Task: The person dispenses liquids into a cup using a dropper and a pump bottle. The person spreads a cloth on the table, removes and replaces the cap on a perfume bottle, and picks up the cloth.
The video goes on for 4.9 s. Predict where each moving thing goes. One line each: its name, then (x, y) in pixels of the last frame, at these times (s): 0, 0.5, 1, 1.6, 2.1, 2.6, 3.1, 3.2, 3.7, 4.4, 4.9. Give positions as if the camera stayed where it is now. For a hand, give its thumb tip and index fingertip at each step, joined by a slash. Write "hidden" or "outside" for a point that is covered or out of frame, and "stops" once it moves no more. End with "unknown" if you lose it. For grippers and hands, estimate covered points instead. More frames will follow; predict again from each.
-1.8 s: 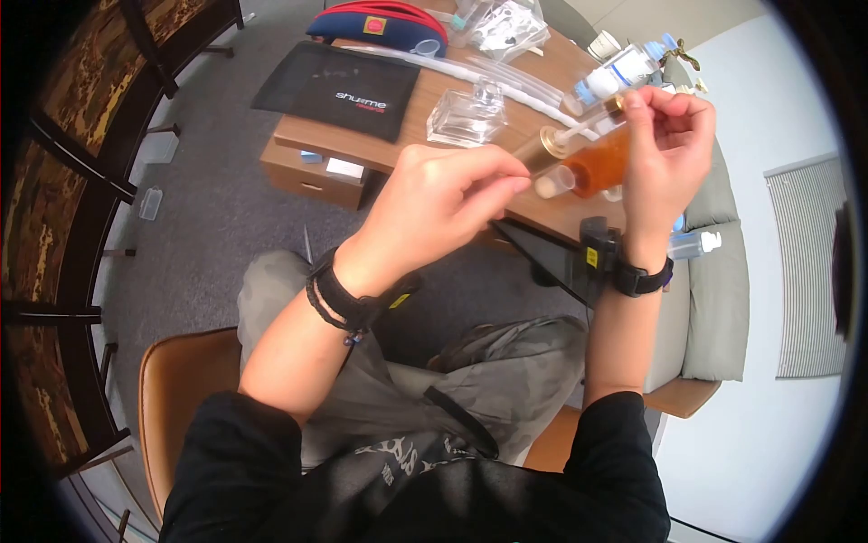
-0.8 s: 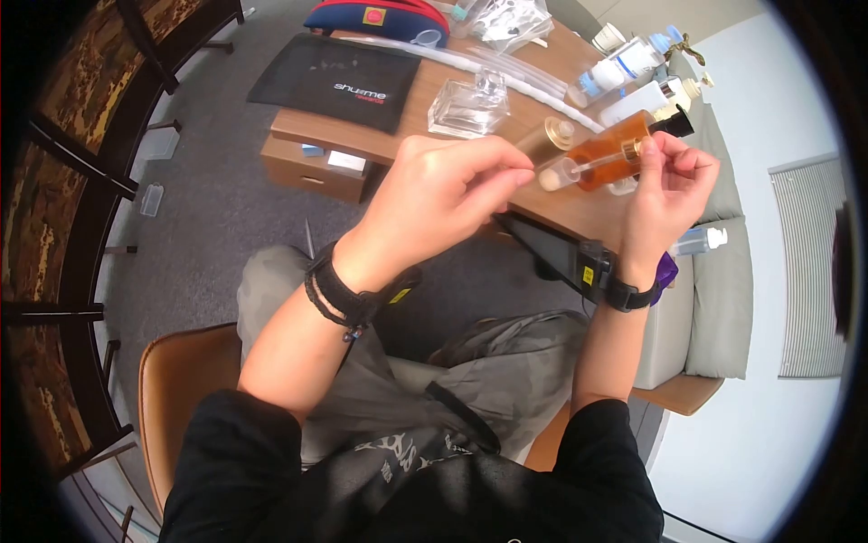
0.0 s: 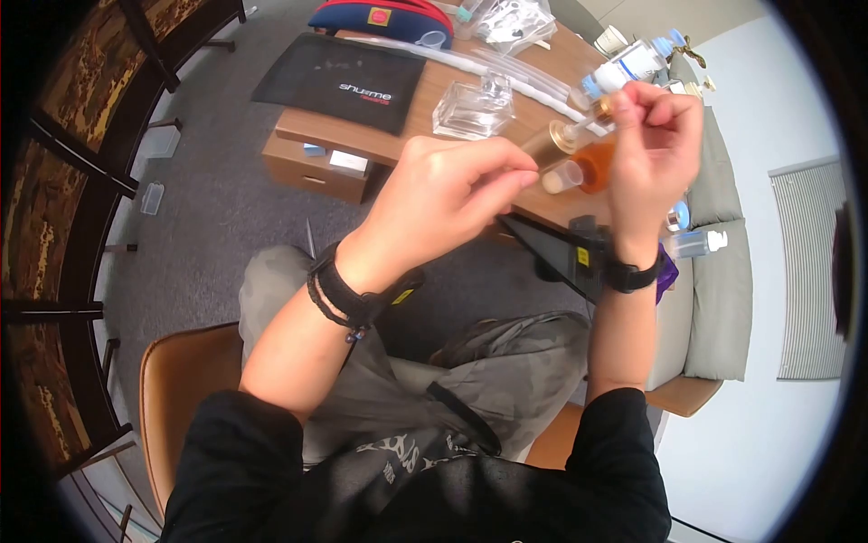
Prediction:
glass dropper with gold collar: (595, 114) (576, 130) (593, 120) (650, 139) (626, 160) (637, 110) (577, 125) (573, 130) (585, 120) (620, 151) (656, 128)
right hand: (624, 96)/(647, 115) (589, 117)/(607, 135) (609, 105)/(641, 107) (691, 130)/(721, 144) (661, 144)/(686, 154) (675, 93)/(706, 107) (594, 109)/(614, 120) (587, 115)/(606, 126) (603, 108)/(629, 109) (653, 134)/(677, 138) (692, 112)/(717, 130)

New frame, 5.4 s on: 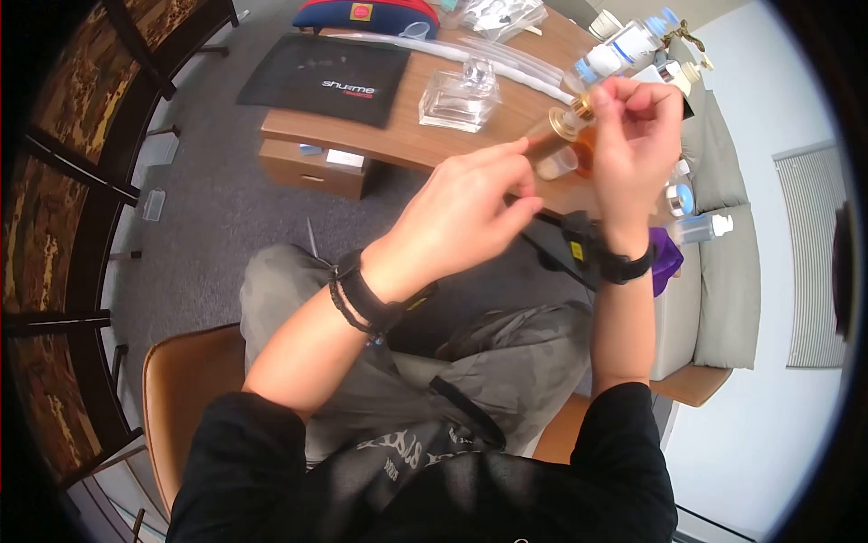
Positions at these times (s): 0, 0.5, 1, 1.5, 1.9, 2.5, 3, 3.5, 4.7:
glass dropper with gold collar: (582, 109) (595, 104) (640, 115) (641, 119) (623, 94) (589, 106) (636, 121) (643, 111) (631, 91)
right hand: (601, 90)/(625, 100) (618, 85)/(645, 89) (680, 95)/(708, 107) (679, 102)/(707, 122) (656, 72)/(685, 93) (607, 87)/(637, 91) (673, 102)/(702, 116) (677, 95)/(707, 118) (662, 73)/(688, 86)

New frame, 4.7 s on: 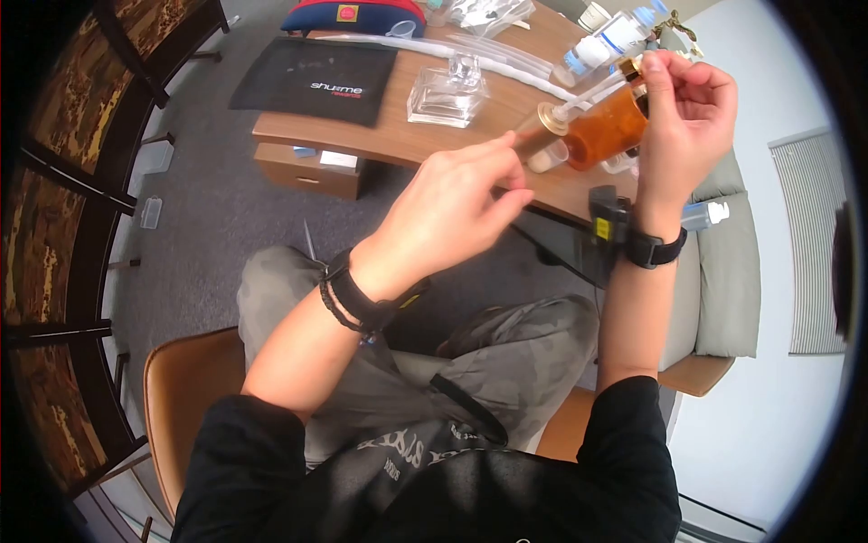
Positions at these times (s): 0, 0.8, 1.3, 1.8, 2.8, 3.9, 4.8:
glass dropper with gold collar: (617, 77) (608, 119) (597, 87) (561, 109) (602, 128) (566, 104) (606, 125)
right hand: (647, 58)/(674, 70) (643, 95)/(671, 113) (625, 65)/(650, 86) (578, 92)/(599, 112) (637, 105)/(658, 129) (588, 90)/(610, 106) (640, 101)/(662, 118)

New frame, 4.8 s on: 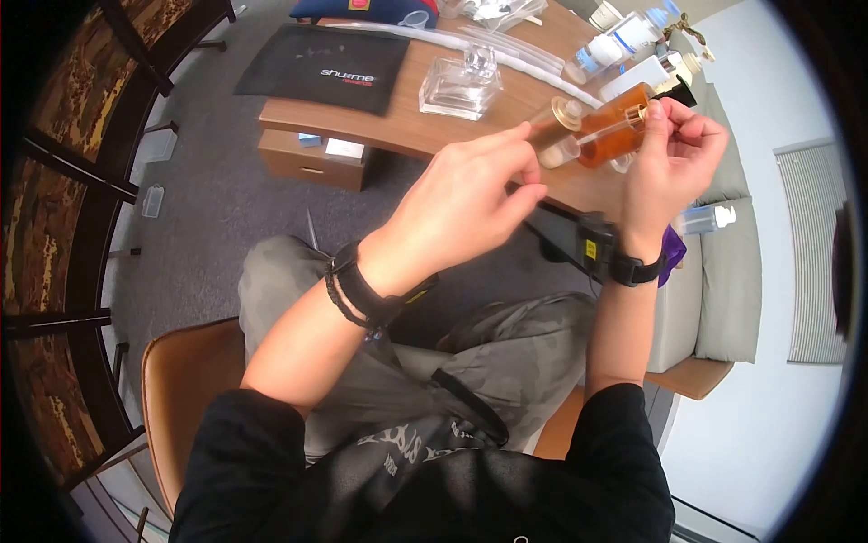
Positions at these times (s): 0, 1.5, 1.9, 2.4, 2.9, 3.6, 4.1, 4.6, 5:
glass dropper with gold collar: (620, 124) (618, 83) (629, 117) (649, 99) (590, 90) (575, 104) (619, 77) (641, 114) (635, 111)
right hand: (654, 101)/(676, 120) (647, 61)/(670, 77) (665, 95)/(684, 108) (689, 80)/(719, 101) (614, 68)/(639, 80) (590, 86)/(614, 95) (648, 51)/(680, 58) (678, 90)/(701, 103) (671, 88)/(694, 103)

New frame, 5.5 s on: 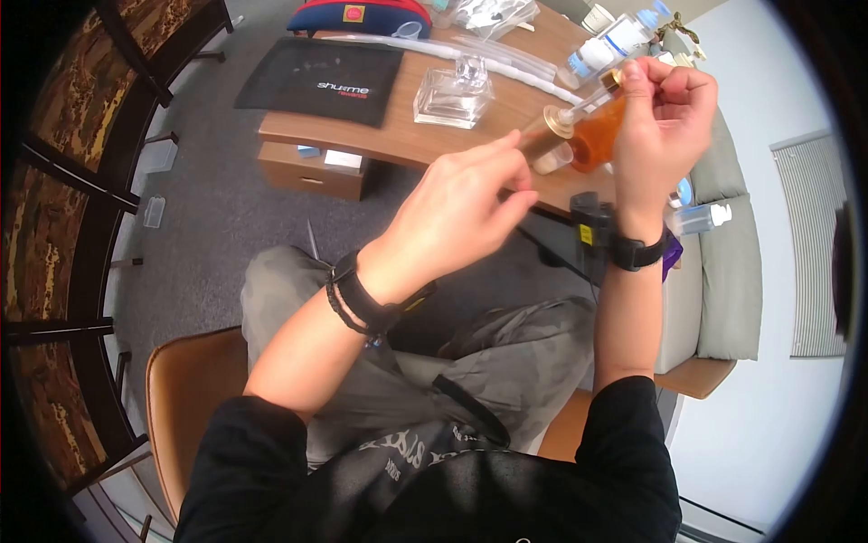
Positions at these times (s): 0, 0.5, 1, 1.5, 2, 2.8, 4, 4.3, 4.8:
glass dropper with gold collar: (602, 91) (566, 113) (592, 96) (656, 96) (610, 127) (570, 103) (578, 120) (575, 121) (579, 127)
brown and gold serum bottle: (544, 132) (544, 132) (544, 132) (544, 132) (544, 132) (544, 132) (544, 132) (537, 140) (533, 148)
left hand: (529, 198)/(517, 193) (532, 201)/(519, 197) (532, 203)/(518, 201) (529, 201)/(519, 198) (527, 198)/(518, 194) (529, 200)/(516, 194) (552, 166)/(534, 117) (554, 160)/(534, 125) (541, 168)/(531, 133)
right hand: (631, 63)/(656, 78) (582, 96)/(601, 112) (615, 72)/(640, 83) (694, 73)/(717, 91) (645, 99)/(668, 116) (591, 83)/(613, 100) (570, 94)/(592, 118) (574, 102)/(588, 123) (576, 117)/(592, 130)

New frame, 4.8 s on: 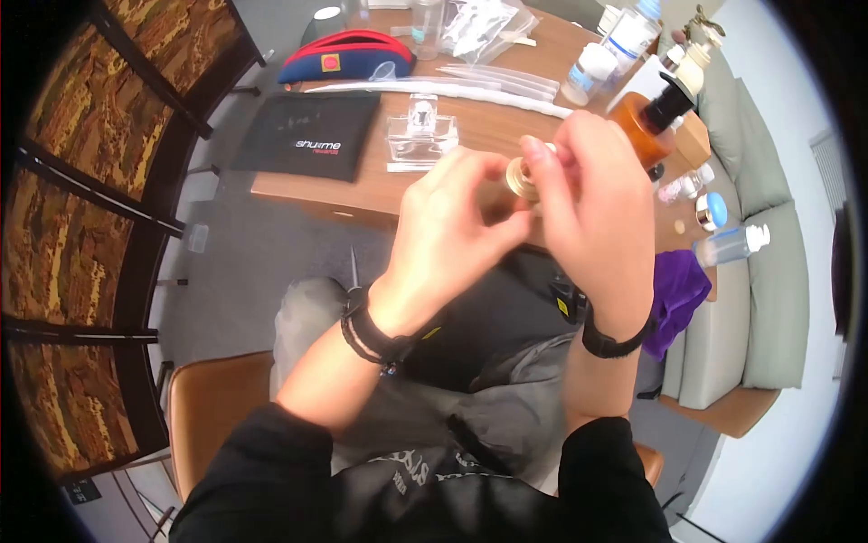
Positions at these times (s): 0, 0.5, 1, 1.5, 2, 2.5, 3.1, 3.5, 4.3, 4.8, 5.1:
glass dropper with gold collar: (538, 163) (531, 181) (542, 181) (558, 178) (621, 177) (622, 173) (605, 178) (648, 196) (547, 191) (557, 194) (608, 195)
brown and gold serum bottle: (507, 189) (512, 199) (517, 197) (517, 197) (518, 194) (503, 185) (509, 187) (515, 191) (521, 195) (526, 198) (528, 197)
left hand: (516, 212)/(499, 173) (516, 211)/(504, 175) (517, 217)/(511, 175) (511, 214)/(507, 175) (508, 212)/(507, 175) (512, 202)/(501, 164) (510, 205)/(507, 163) (507, 209)/(511, 163) (513, 212)/(517, 171) (517, 215)/(522, 176) (516, 214)/(522, 176)
right hand: (531, 151)/(558, 163) (538, 171)/(562, 184) (554, 167)/(576, 183) (581, 162)/(593, 169) (672, 165)/(670, 170) (665, 157)/(669, 174) (637, 160)/(646, 176) (704, 197)/(701, 200) (564, 187)/(573, 190) (576, 194)/(586, 198) (641, 193)/(646, 197)

